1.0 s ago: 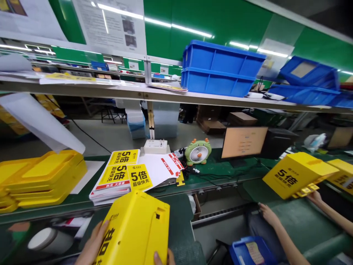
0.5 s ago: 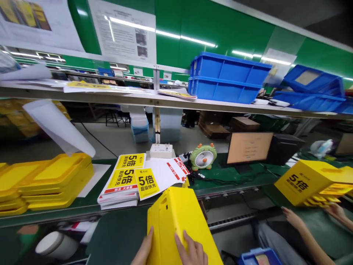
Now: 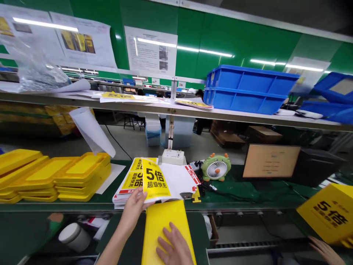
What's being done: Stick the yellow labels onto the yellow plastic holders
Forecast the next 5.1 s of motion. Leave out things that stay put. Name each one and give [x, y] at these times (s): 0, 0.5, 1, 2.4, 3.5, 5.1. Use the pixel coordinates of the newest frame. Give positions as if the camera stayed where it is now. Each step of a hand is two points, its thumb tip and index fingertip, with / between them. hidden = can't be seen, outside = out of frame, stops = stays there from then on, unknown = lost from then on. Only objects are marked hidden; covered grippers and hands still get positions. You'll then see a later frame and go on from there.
yellow plastic holder: [167, 233] [165, 263] stops
yellow printed label: [155, 180] [153, 223] hidden [168, 255] [167, 257] hidden
white backing sheet with red strip: [174, 180] [188, 209] [180, 201] [175, 181] stops
left hand: [148, 192]/[146, 190] [160, 241]/[159, 229] [144, 225]/[145, 229] outside/[145, 264] outside unknown
right hand: [174, 231]/[170, 225] [171, 225]/[171, 220] [188, 215]/[191, 221] outside/[191, 236] outside/[190, 255] outside

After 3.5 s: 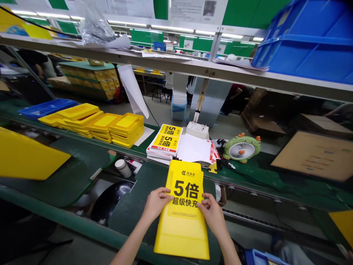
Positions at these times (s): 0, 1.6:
right hand: [199, 203]/[202, 198] [193, 215]/[198, 204]

